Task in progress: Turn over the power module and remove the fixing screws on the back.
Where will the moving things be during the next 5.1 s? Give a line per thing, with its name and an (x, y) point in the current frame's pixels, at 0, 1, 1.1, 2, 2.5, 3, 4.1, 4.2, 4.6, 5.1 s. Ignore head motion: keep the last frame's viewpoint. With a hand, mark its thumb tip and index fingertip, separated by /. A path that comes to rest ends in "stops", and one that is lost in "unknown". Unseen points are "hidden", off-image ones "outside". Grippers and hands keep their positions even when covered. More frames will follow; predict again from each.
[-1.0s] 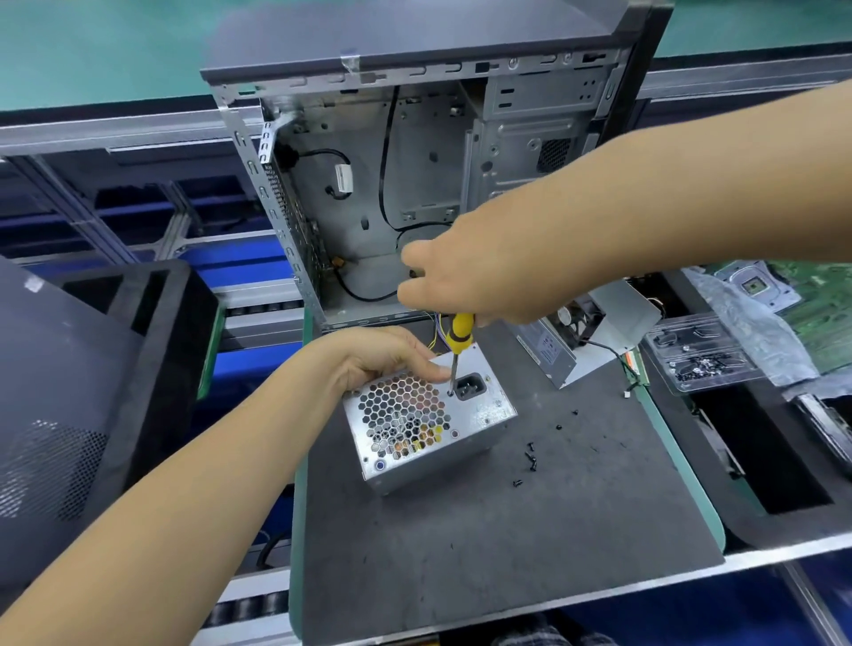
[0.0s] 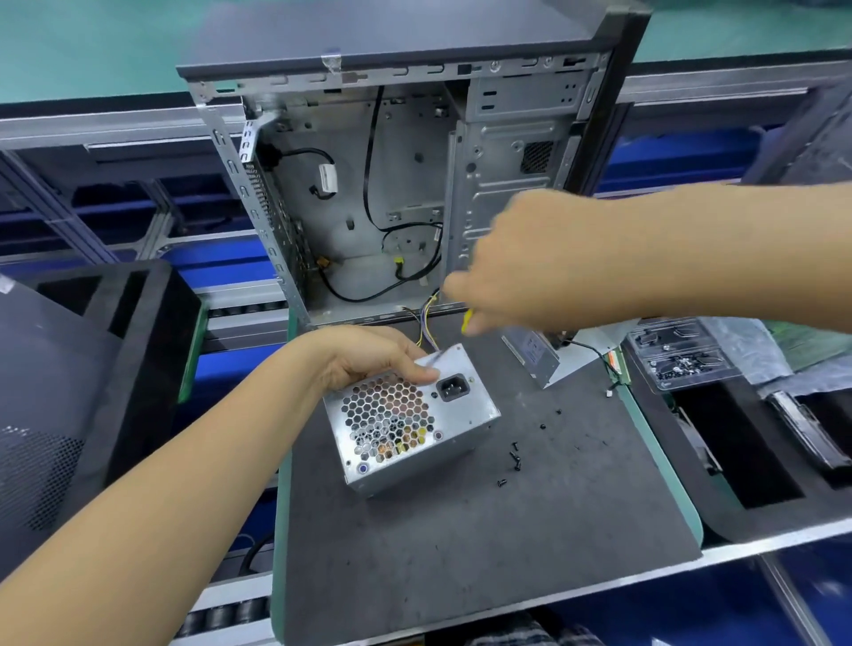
yellow and black screwdriver: (466, 324) (569, 370) (528, 355) (495, 424) (515, 420) (522, 407) (553, 346) (552, 346) (543, 347) (536, 350)
left hand: (433, 384)/(436, 394) (454, 363)/(456, 382) (460, 363)/(452, 377) (461, 382)/(475, 376) (473, 385)/(478, 380) (463, 396)/(479, 380) stops
right hand: (464, 325)/(494, 291) (536, 373)/(533, 368) (501, 359)/(497, 353) (501, 393)/(471, 383) (489, 402)/(466, 382) (492, 400)/(471, 372) (565, 354)/(561, 351) (562, 354)/(560, 350) (553, 352)/(548, 347) (513, 338)/(565, 339)

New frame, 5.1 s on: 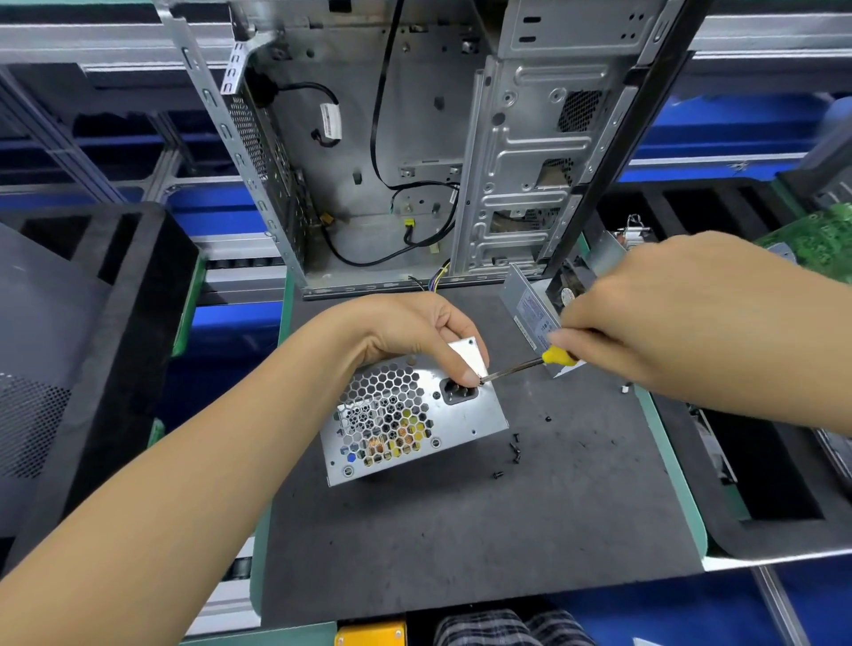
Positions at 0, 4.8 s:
yellow and black screwdriver: (555, 356) (477, 341)
black cooling fan: (568, 290) (406, 231)
left hand: (469, 392)/(485, 375) (401, 208)/(373, 216)
right hand: (530, 340)/(593, 344) (506, 272)/(518, 273)

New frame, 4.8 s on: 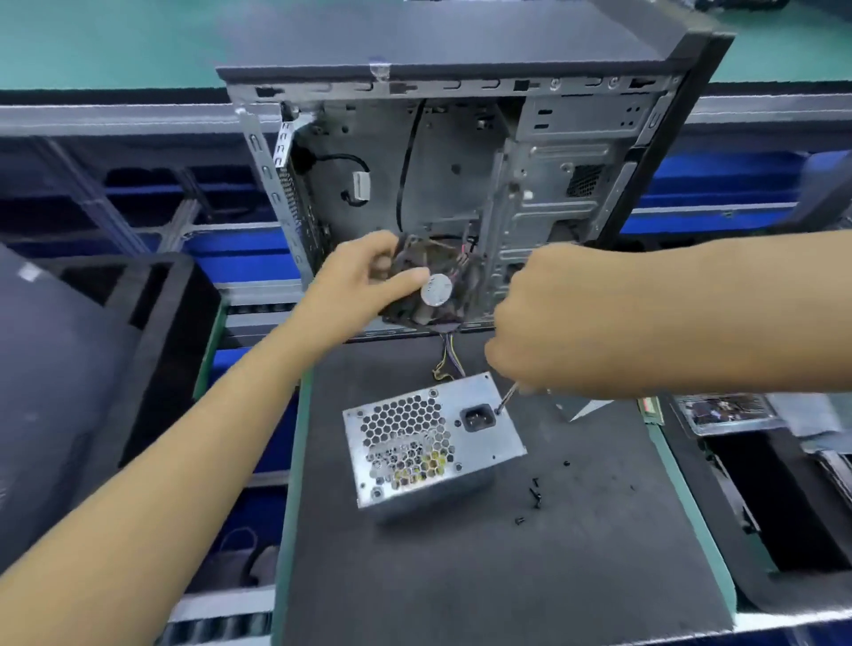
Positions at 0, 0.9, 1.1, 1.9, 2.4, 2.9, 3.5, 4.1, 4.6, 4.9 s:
silver power supply unit with honeycomb grille: (433, 440) (433, 440) (433, 440) (447, 464) (448, 462) (446, 450) (441, 441) (442, 454) (441, 446) (443, 445)
yellow and black screwdriver: (511, 392) (396, 363) (393, 373) (422, 353) (372, 372) (379, 388) (413, 379) (407, 376) stops
black cooling fan: (431, 284) (389, 411) (396, 428) (414, 400) (410, 408) (411, 440) (401, 433) (401, 427) (409, 441) (412, 440)
left hand: (433, 267)/(405, 272) (352, 396)/(386, 406) (361, 402)/(381, 413) (411, 452)/(348, 397) (393, 431)/(380, 409) (370, 416)/(395, 423) (351, 404)/(387, 411) (334, 434)/(356, 408) (372, 443)/(371, 403) (374, 440)/(387, 414)
right hand: (536, 328)/(550, 331) (380, 386)/(396, 392) (376, 397)/(419, 399) (413, 375)/(403, 383) (372, 398)/(396, 393) (374, 411)/(407, 411) (401, 407)/(411, 408) (397, 402)/(423, 404) (396, 400)/(418, 421) (396, 394)/(410, 416)

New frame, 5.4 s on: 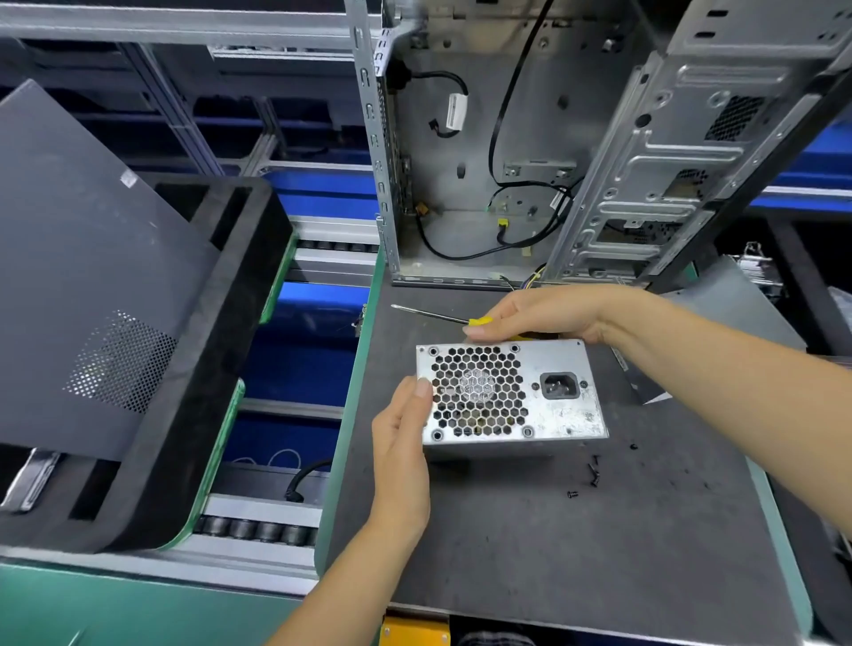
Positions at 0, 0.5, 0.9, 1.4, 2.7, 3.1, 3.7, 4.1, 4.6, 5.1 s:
silver power supply unit with honeycomb grille: (509, 396) (515, 408) (515, 411) (515, 410) (455, 424) (453, 422) (451, 424) (452, 423) (450, 421) (447, 430)
yellow and black screwdriver: (475, 322) (490, 327) (494, 339) (513, 326) (492, 412) (460, 433) (444, 405) (447, 411) (454, 418) (450, 463)
black cooling fan: (477, 385) (490, 398) (489, 400) (490, 402) (445, 474) (440, 471) (418, 454) (426, 455) (433, 460) (425, 484)
left hand: (435, 381)/(459, 386) (439, 385)/(459, 362) (435, 380)/(460, 355) (442, 381)/(464, 369) (422, 460)/(434, 470) (421, 464)/(415, 472) (374, 434)/(400, 419) (377, 452)/(395, 431) (401, 463)/(415, 451) (400, 434)/(417, 462)
right hand: (464, 331)/(467, 364) (482, 345)/(489, 372) (498, 374)/(501, 380) (500, 346)/(540, 357) (476, 440)/(489, 430) (451, 461)/(468, 448) (435, 434)/(447, 428) (436, 440)/(451, 433) (445, 448)/(464, 436) (434, 474)/(463, 461)

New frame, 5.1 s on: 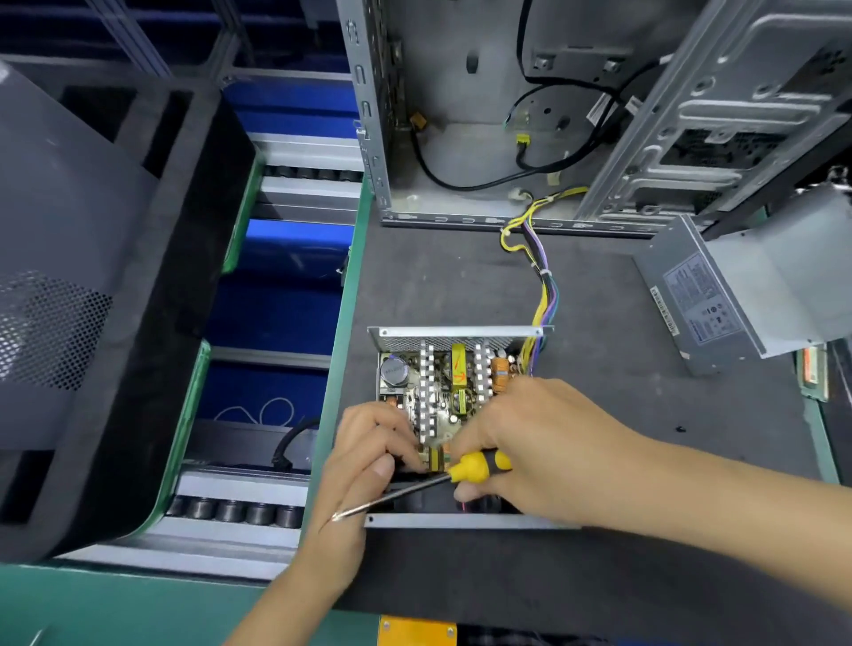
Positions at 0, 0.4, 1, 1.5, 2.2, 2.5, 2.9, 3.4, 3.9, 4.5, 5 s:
silver power supply unit with honeycomb grille: (459, 424) (453, 429) (475, 438) (479, 385) (500, 409) (486, 412) (476, 416) (483, 414) (480, 418) stops
yellow and black screwdriver: (465, 470) (459, 477) (689, 384) (649, 458) (460, 289) (427, 311) (418, 328) (439, 300) (414, 336) (407, 353) (392, 341)
black cooling fan: (433, 497) (416, 498) (436, 472) (435, 392) (469, 403) (463, 404) (461, 406) (466, 406) (456, 415) (450, 425) (458, 416)
left hand: (399, 432)/(420, 462) (343, 434)/(400, 443) (390, 474)/(401, 473) (365, 349)/(399, 404) (367, 344)/(433, 354) (370, 360)/(438, 391) (367, 355)/(425, 403) (371, 353)/(437, 397) (369, 355)/(427, 400) (370, 359)/(428, 390) (373, 354)/(434, 387)
right hand: (444, 485)/(482, 468) (425, 491)/(472, 477) (641, 403)/(661, 417) (615, 482)/(633, 474) (409, 342)/(429, 351) (389, 341)/(400, 354) (372, 350)/(390, 355) (394, 326)/(406, 341) (371, 361)/(386, 357) (389, 368)/(408, 363) (376, 346)/(391, 339)

